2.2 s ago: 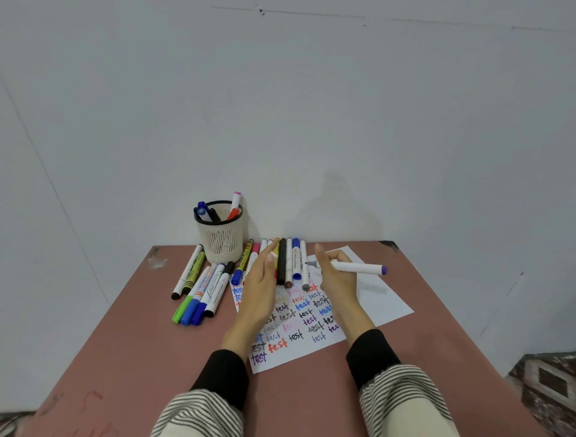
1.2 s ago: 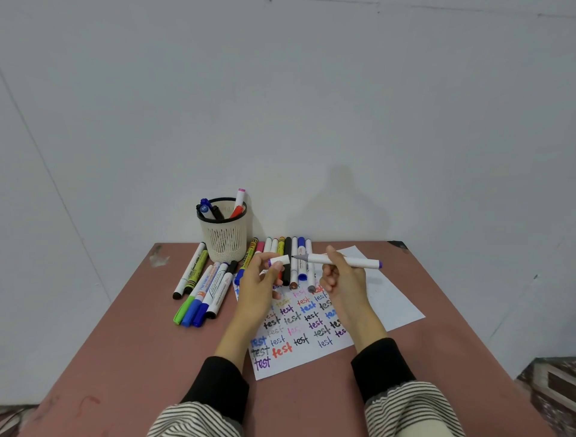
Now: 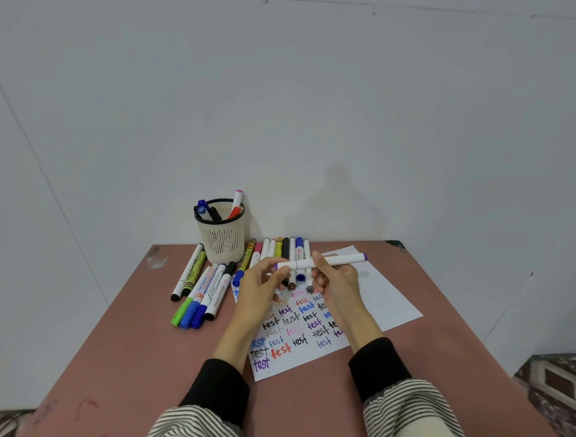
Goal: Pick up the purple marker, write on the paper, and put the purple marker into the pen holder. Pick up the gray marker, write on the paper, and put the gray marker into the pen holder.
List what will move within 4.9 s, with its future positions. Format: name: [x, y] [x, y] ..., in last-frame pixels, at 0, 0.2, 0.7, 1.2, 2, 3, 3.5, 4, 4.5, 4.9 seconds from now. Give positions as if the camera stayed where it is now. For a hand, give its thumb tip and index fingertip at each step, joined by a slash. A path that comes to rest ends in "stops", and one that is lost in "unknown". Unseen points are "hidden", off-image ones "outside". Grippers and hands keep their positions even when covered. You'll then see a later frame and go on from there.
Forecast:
white marker with purple ends: [323, 261] [323, 260] [272, 241] [217, 189] hidden [224, 209] stops
white marker with gray ends: [309, 269] [309, 269] [309, 269] [309, 269] [309, 269] [307, 258] [337, 253] [331, 271] [347, 276] [350, 276]
white marker cap with purple tip: [285, 266] [285, 263] [244, 245] [195, 182] hidden [224, 203] stops
white marker cap with gray tip: [310, 286] [310, 286] [310, 286] [310, 286] [310, 286] hidden hidden hidden [321, 285] [320, 285]
left hand: [286, 266]/[290, 258] [286, 261]/[291, 257] [240, 243]/[244, 239] [191, 186]/[193, 167] [221, 205]/[219, 192] [272, 266]/[274, 260] [279, 262]/[279, 252] [307, 274]/[311, 265] [326, 285]/[323, 282] [327, 287]/[324, 272]
right hand: [312, 252]/[310, 263] [313, 250]/[311, 264] [329, 267]/[327, 261] [312, 285]/[306, 276] [312, 285]/[307, 272] [300, 277]/[316, 268] [363, 255]/[353, 262] [349, 246]/[350, 268] [338, 267]/[356, 275] [335, 263]/[342, 275]

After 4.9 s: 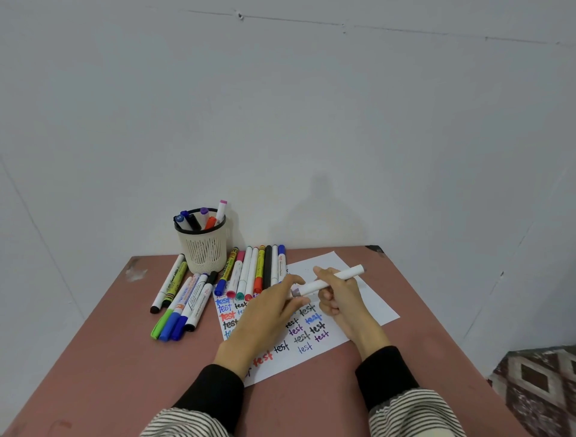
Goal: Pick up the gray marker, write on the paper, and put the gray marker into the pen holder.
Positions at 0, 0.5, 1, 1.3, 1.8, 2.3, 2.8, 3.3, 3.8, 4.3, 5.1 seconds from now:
white marker with gray ends: [328, 281] [356, 294] [350, 300] [349, 303] [348, 305] [349, 304] [352, 302] [357, 300] [354, 299] [358, 283] [324, 267]
white marker cap with gray tip: [301, 291] [268, 292] [261, 297] [260, 297] [261, 298] [262, 298] [261, 298] [262, 299] [262, 299] [263, 282] [256, 266]
left hand: [307, 293]/[305, 279] [273, 286]/[279, 287] [267, 290]/[272, 289] [268, 291]/[272, 291] [269, 292]/[273, 296] [269, 293]/[273, 296] [270, 293]/[274, 296] [270, 294]/[274, 297] [271, 294]/[274, 297] [272, 274]/[278, 268] [260, 263]/[261, 258]
right hand: [315, 269]/[321, 281] [327, 281]/[330, 298] [321, 310]/[340, 323] [321, 311]/[337, 325] [322, 313]/[343, 324] [325, 312]/[345, 322] [330, 310]/[347, 322] [333, 308]/[347, 321] [333, 307]/[347, 321] [324, 272]/[333, 296] [298, 261]/[302, 260]

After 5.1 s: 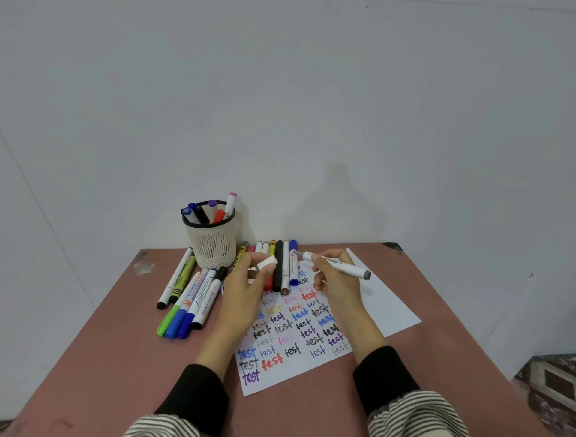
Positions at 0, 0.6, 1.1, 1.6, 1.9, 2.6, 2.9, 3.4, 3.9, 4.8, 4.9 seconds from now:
white marker with gray ends: [339, 266] [326, 260] [319, 261] [317, 263] [316, 264] [281, 264] [249, 238] [210, 189] [207, 195] [204, 206] [204, 206]
white marker cap with gray tip: [266, 263] [269, 265] [278, 267] [278, 267] [277, 268] [249, 255] [230, 230] hidden hidden [203, 202] [203, 202]
left hand: [271, 260]/[271, 255] [270, 265]/[276, 253] [279, 268]/[282, 258] [279, 267]/[283, 259] [279, 268]/[282, 259] [251, 254]/[253, 240] [227, 226]/[230, 211] [202, 172]/[207, 154] [221, 196]/[226, 186] [267, 268]/[267, 258] [268, 268]/[268, 257]
right hand: [311, 258]/[316, 257] [318, 251]/[312, 261] [317, 250]/[314, 263] [313, 252]/[310, 264] [311, 253]/[308, 265] [334, 265]/[329, 263] [313, 282]/[313, 266] [313, 281]/[311, 265] [312, 281]/[312, 266] [300, 258]/[302, 267] [293, 257]/[298, 268]

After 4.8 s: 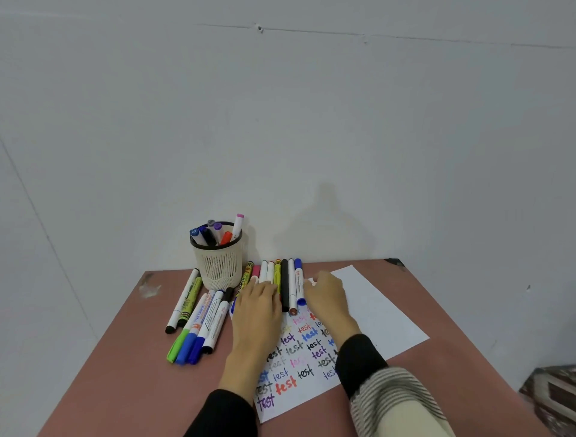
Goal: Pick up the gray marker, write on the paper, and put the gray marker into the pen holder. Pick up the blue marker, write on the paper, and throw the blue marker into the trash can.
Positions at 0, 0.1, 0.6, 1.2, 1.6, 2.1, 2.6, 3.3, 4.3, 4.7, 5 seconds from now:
white marker with blue cap: [300, 281] [299, 278] [338, 279] [326, 273] [332, 287] [325, 299] [336, 300] [350, 311] [350, 285] [343, 280] [343, 282]
blue marker cap: [298, 264] [298, 263] [328, 266] [313, 260] [318, 276] [316, 287] [314, 301] [322, 324] [272, 285] [275, 286] [276, 286]
left hand: [275, 288]/[274, 278] [276, 288]/[275, 277] [280, 289]/[278, 279] [303, 303]/[303, 288] [300, 302]/[301, 288] [304, 301]/[310, 282] [327, 301]/[324, 294] [345, 319]/[321, 336] [280, 281]/[280, 275] [281, 282]/[282, 283] [283, 282]/[283, 283]
right hand: [306, 277]/[309, 286] [300, 276]/[304, 287] [341, 284]/[345, 292] [337, 282]/[338, 290] [343, 298]/[351, 294] [330, 299]/[327, 290] [344, 279]/[361, 299] [355, 300]/[377, 302] [332, 286]/[330, 284] [324, 282]/[327, 291] [325, 287]/[332, 295]

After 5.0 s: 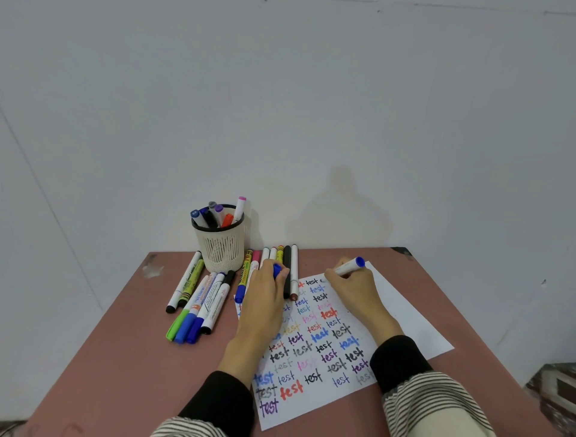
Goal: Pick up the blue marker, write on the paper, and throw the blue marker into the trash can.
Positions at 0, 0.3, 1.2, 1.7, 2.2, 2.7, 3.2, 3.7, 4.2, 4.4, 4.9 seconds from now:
white marker with blue cap: [345, 268] [345, 267] [350, 266] [355, 264] [353, 264] [337, 265] [328, 266] [325, 266] [403, 271] [508, 297] outside
blue marker cap: [277, 270] [277, 270] [277, 270] [277, 271] [277, 269] [287, 268] [297, 271] [299, 270] [369, 269] [462, 293] outside
left hand: [284, 266]/[283, 268] [284, 266]/[284, 268] [285, 266]/[285, 270] [285, 267]/[285, 270] [286, 265]/[289, 265] [289, 267]/[291, 262] [299, 273]/[302, 266] [292, 264]/[301, 274] [339, 288]/[341, 278] [419, 316]/[420, 303] [491, 348]/[454, 314]
right hand: [327, 273]/[333, 282] [328, 269]/[331, 278] [335, 269]/[338, 277] [336, 268]/[340, 277] [333, 260]/[338, 264] [333, 257]/[334, 265] [330, 255]/[329, 267] [327, 257]/[323, 267] [413, 262]/[412, 270] [518, 290]/[515, 301] outside

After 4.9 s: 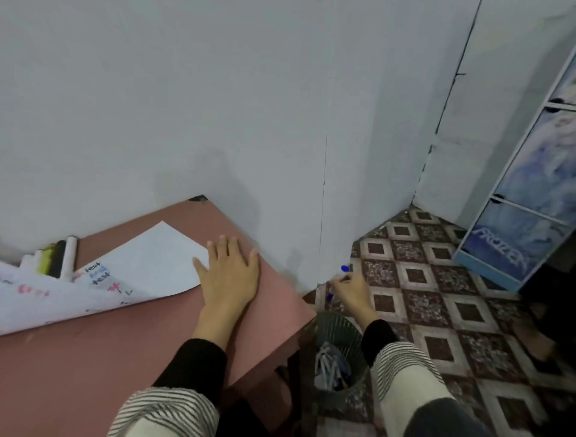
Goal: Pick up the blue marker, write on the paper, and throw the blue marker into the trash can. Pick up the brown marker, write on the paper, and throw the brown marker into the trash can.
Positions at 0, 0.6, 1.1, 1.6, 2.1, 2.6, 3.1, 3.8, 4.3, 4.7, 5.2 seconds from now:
white marker with brown ends: [69, 259] [69, 259] [69, 259] [69, 259] [69, 259] [69, 259] [69, 259] [93, 254] [105, 250] [136, 236] [128, 217]
sheet of paper with test writing: [112, 279] [112, 279] [97, 281] [103, 301] [117, 301] stops
left hand: [252, 248]/[231, 234] [247, 246]/[233, 240] [159, 233]/[160, 229] [55, 246]/[59, 243] outside outside [23, 302]/outside [61, 269]/[55, 273] [43, 254]/[56, 250] [42, 260]/[51, 250] [63, 262]/[67, 250]
right hand: [333, 284]/[335, 292] [334, 297]/[332, 292] [239, 217]/[231, 210] [127, 265]/[148, 249] [118, 265]/[147, 235] [120, 265]/[148, 236] [121, 265]/[148, 236] [126, 258]/[143, 233] [115, 251]/[111, 242] [110, 229]/[106, 237] [99, 239]/[96, 213]

